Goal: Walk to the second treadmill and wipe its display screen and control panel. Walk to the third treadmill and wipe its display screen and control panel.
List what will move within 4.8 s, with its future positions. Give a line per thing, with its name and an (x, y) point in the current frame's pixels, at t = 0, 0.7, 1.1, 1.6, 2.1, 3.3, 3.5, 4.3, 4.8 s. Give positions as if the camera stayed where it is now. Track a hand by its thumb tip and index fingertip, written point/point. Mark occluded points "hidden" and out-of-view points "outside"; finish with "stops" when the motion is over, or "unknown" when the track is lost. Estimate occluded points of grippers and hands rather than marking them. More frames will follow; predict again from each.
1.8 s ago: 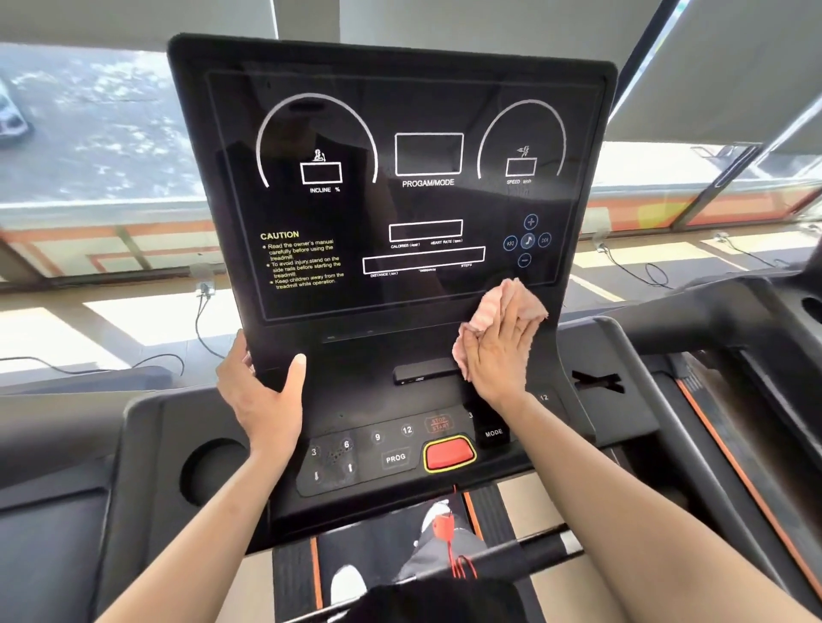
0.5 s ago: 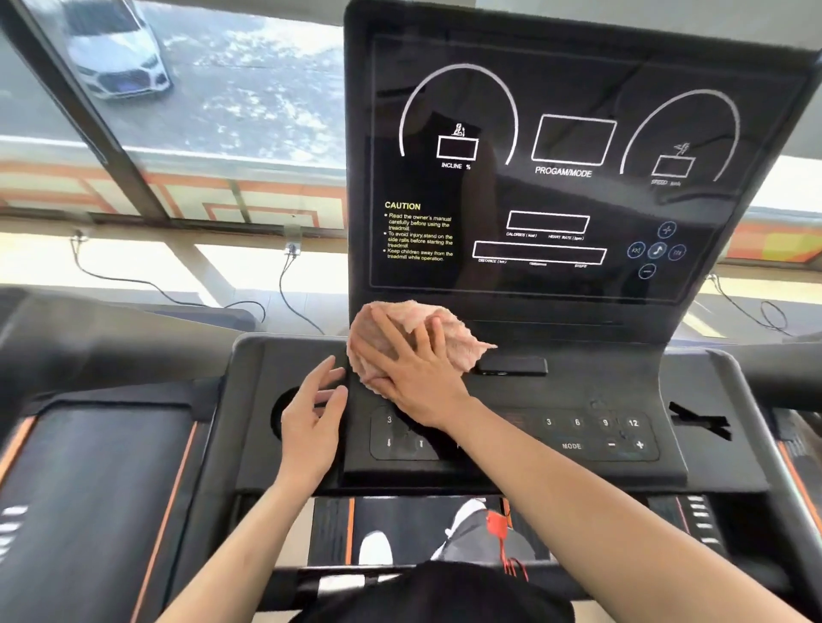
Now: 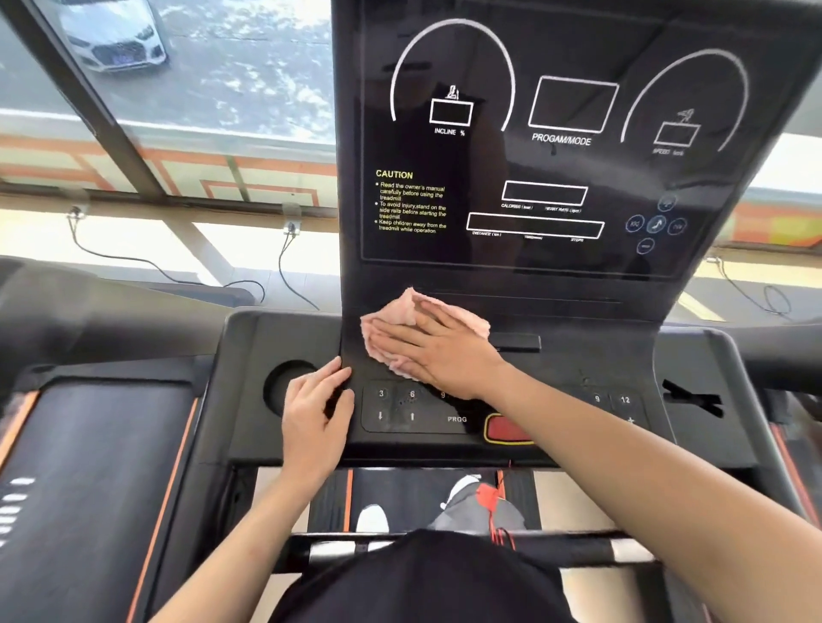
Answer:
pink striped cleaning cloth: (421, 330) (555, 335) (627, 366) (616, 405) (491, 397) (478, 434) (537, 433) (593, 583) outside
left hand: (347, 390)/(348, 374) (354, 407)/(345, 375) (354, 408)/(345, 375) (361, 413)/(347, 374) (360, 427)/(341, 384) (387, 503)/(363, 445) (387, 507)/(360, 449) outside/(483, 563) outside
right hand: (401, 357)/(377, 327) (545, 357)/(539, 318) (624, 384)/(629, 349) (598, 417)/(604, 381) (475, 418)/(480, 379) (462, 466)/(468, 421) (529, 453)/(537, 416) (619, 608)/(599, 602) outside

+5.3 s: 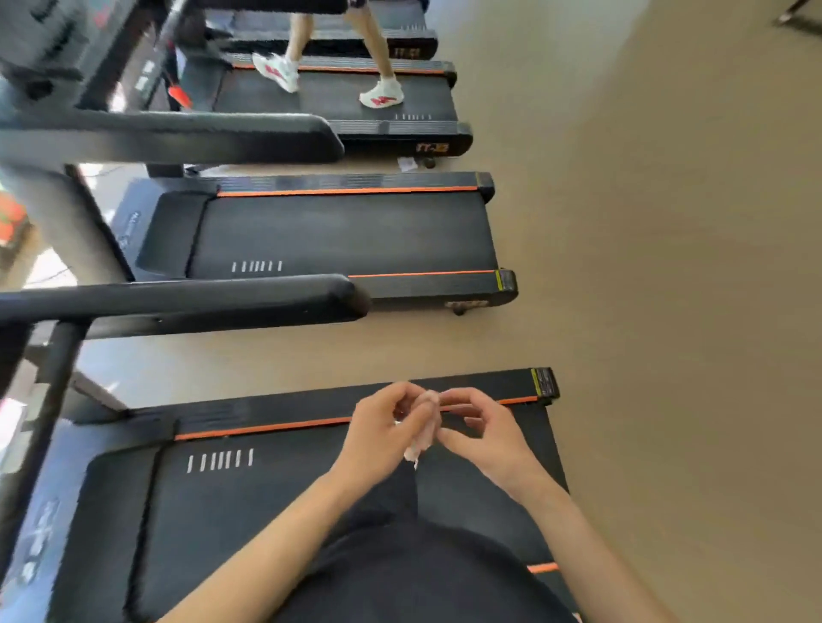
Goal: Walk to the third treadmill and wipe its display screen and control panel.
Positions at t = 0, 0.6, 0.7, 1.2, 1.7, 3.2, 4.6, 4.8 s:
pink striped cleaning cloth: (423, 424) (443, 233) (430, 202) (414, 118) (359, 42) outside outside outside
left hand: (428, 404)/(432, 412) (424, 214)/(428, 223) (418, 189)/(421, 200) (392, 109)/(393, 126) (342, 42)/(352, 47) outside outside outside
right hand: (433, 434)/(436, 402) (462, 249)/(475, 241) (458, 218)/(471, 209) (419, 113)/(417, 113) (354, 29)/(364, 37) outside outside outside

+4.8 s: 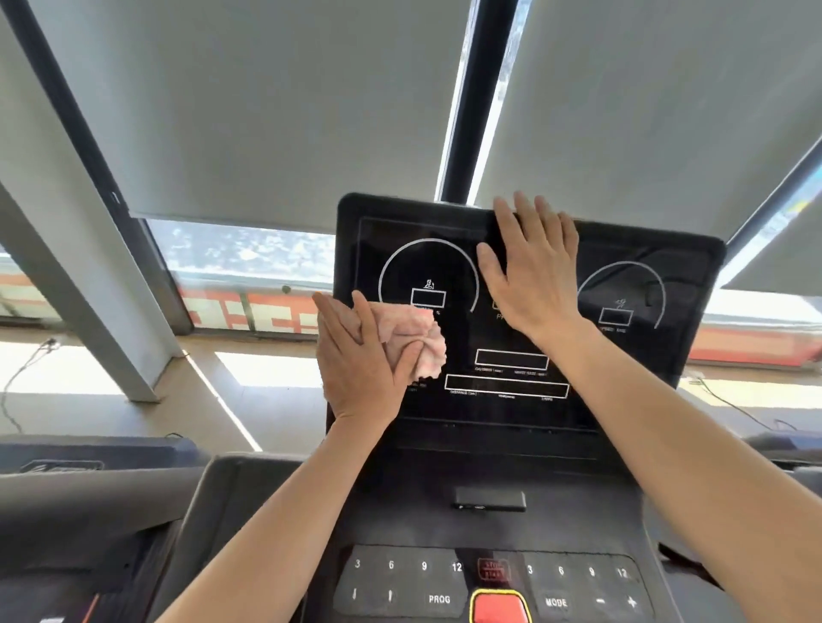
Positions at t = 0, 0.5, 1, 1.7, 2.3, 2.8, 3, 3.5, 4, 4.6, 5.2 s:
pink striped cleaning cloth: (398, 339) (417, 241) (467, 253) (477, 395) (508, 334) (538, 246) (544, 257) (532, 356) (531, 401) (592, 253) (605, 276)
left hand: (414, 336)/(345, 293) (452, 245)/(412, 173) (501, 264)/(510, 195) (495, 439)/(513, 380) (540, 373)/(552, 297) (584, 252)/(554, 188) (589, 272)/(579, 199) (561, 389)/(563, 322) (556, 432)/(562, 368) (628, 264)/(622, 183) (541, 224)/(519, 212)
right hand: (488, 243)/(504, 198) (513, 251)/(506, 205) (588, 228)/(581, 224) (590, 229)/(587, 221) (590, 229)/(588, 223) (625, 228)/(628, 215) (630, 230)/(626, 227) (631, 239)/(630, 229) (632, 238)/(629, 226) (657, 245)/(657, 219) (583, 255)/(595, 208)

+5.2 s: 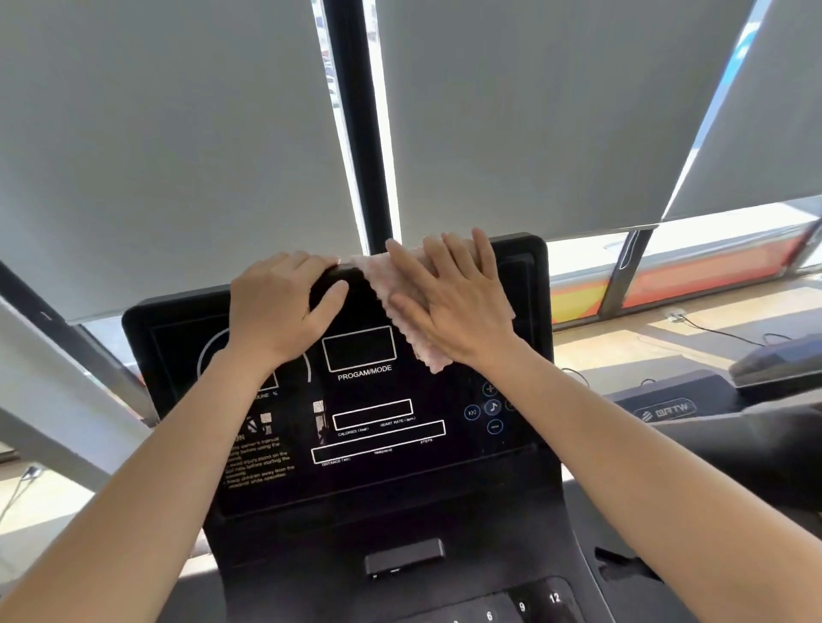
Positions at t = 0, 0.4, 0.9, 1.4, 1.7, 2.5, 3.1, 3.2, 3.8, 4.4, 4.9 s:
pink striped cleaning cloth: (430, 306) (483, 311) (476, 415) (512, 320) (526, 357) (538, 477) (527, 482) (524, 481) (496, 480) (453, 501) (377, 527)
left hand: (341, 277)/(331, 263) (342, 284)/(331, 262) (345, 280)/(330, 257) (344, 284)/(331, 261) (343, 284)/(329, 262) (351, 371)/(347, 327) (379, 558)/(379, 510) (378, 559)/(379, 511) (376, 566)/(376, 510) (376, 573)/(376, 514) outside
right hand: (399, 293)/(400, 240) (455, 330)/(462, 273) (449, 438)/(450, 388) (483, 325)/(510, 269) (523, 347)/(562, 306) (516, 512)/(521, 456) (504, 511)/(499, 462) (499, 511)/(495, 459) (509, 500)/(492, 472) (442, 493)/(450, 480) (379, 577)/(366, 522)

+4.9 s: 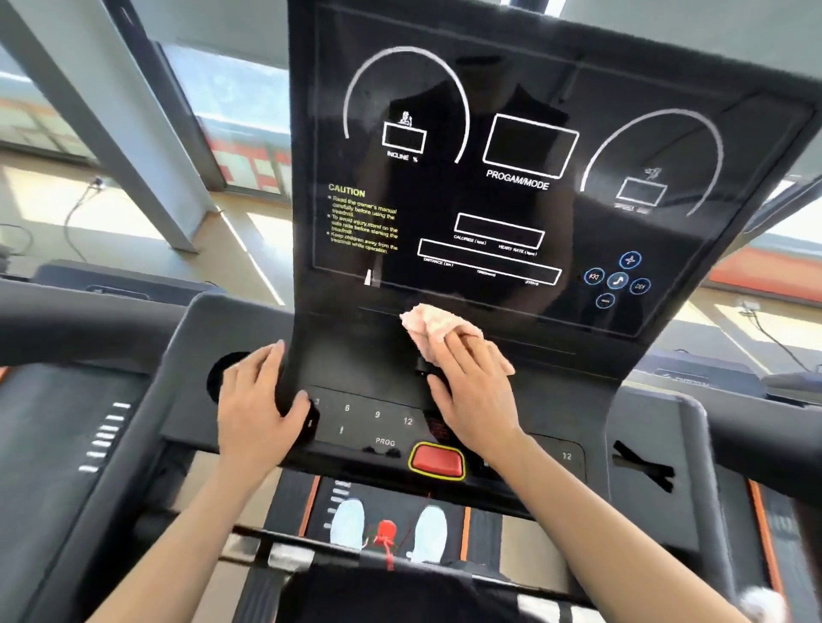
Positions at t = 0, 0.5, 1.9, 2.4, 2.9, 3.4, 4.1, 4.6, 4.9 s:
pink striped cleaning cloth: (447, 337) (351, 329) (529, 398) (590, 451) (542, 468) (428, 436) (324, 421) (348, 430) (312, 379)
left hand: (297, 390)/(278, 350) (286, 439)/(270, 395) (285, 444)/(265, 397) (284, 444)/(265, 396) (285, 442)/(264, 396) (286, 442)/(264, 395) (251, 462)/(261, 415) (331, 480)/(355, 441) (329, 430)/(323, 377)
right hand: (434, 374)/(439, 328) (327, 366)/(316, 328) (499, 432)/(495, 396) (543, 459)/(564, 424) (470, 463)/(514, 430) (352, 451)/(400, 407) (273, 476)/(284, 424) (378, 494)/(370, 486) (424, 551)/(425, 527)

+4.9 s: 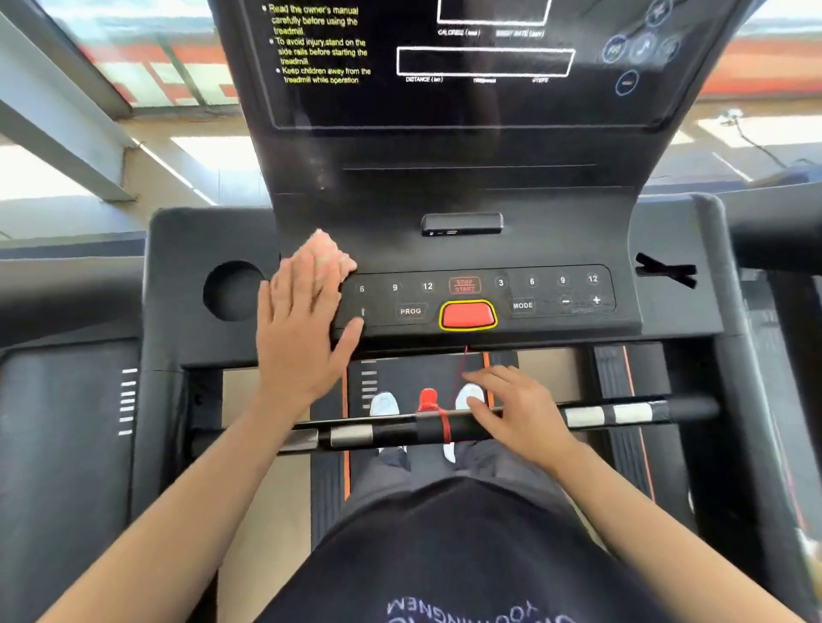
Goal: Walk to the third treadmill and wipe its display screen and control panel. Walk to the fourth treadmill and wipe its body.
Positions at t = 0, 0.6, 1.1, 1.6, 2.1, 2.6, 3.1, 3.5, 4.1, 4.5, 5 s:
pink striped cleaning cloth: (315, 267) (427, 281) (576, 302) (614, 329) (529, 390) (441, 594) outside outside outside outside outside
left hand: (350, 315)/(326, 263) (460, 327)/(433, 279) (566, 342)/(583, 302) (578, 337)/(611, 334) (523, 395)/(533, 392) (462, 606)/(446, 611) outside outside outside outside outside
right hand: (473, 397)/(467, 379) (531, 419)/(520, 406) (540, 424)/(529, 400) (560, 431)/(545, 402) (557, 433)/(544, 405) (470, 589)/(453, 566) outside outside outside outside outside

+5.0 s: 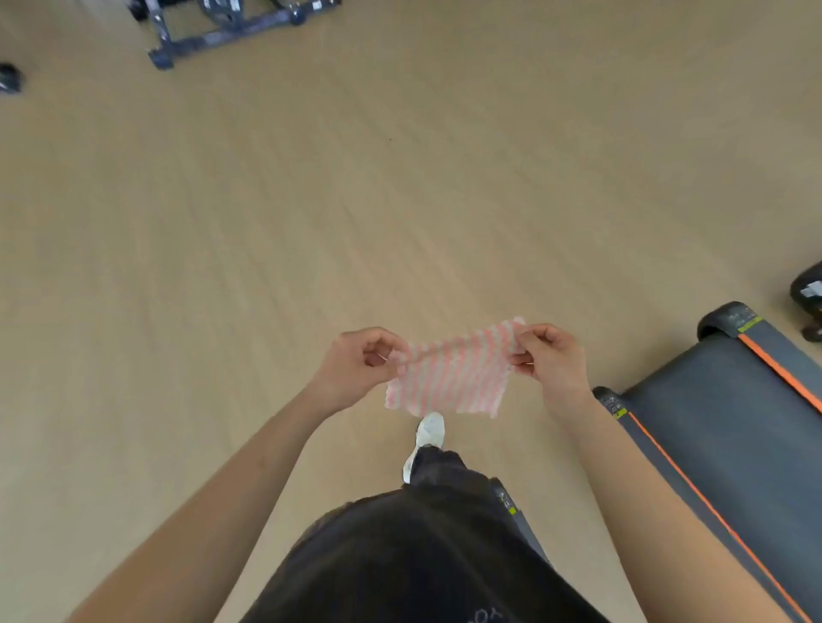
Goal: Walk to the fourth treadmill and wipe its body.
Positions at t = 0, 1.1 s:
pink striped cleaning cloth: (453, 372) (707, 196)
left hand: (400, 372)/(404, 356) (686, 173)/(706, 169)
right hand: (520, 337)/(518, 341) (739, 226)/(740, 213)

